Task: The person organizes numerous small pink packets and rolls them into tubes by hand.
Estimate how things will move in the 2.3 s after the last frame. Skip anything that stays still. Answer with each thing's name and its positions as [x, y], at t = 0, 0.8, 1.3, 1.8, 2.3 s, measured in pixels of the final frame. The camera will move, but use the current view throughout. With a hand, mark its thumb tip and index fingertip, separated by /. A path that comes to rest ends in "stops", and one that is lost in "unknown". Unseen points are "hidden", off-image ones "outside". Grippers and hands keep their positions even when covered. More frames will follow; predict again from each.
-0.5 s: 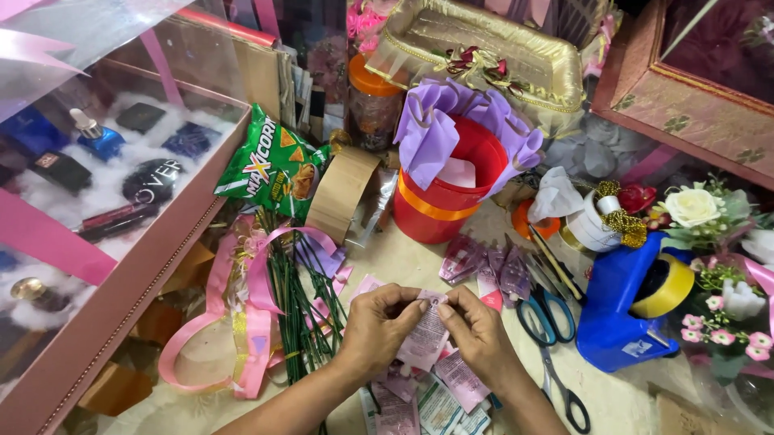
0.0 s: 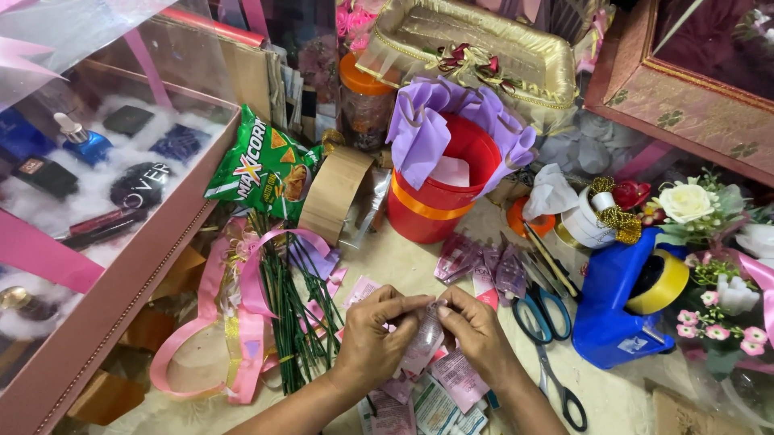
small pink packet: [422, 337] [413, 341] [425, 341] [423, 341] [437, 347]
left hand: [417, 314]/[431, 297] [427, 308]/[437, 308] [435, 319]/[435, 315] [431, 310]/[433, 313] [441, 323]/[438, 322]
right hand: [441, 310]/[439, 325] [437, 315]/[432, 331] [441, 311]/[447, 332] [438, 310]/[445, 330] [440, 311]/[463, 331]

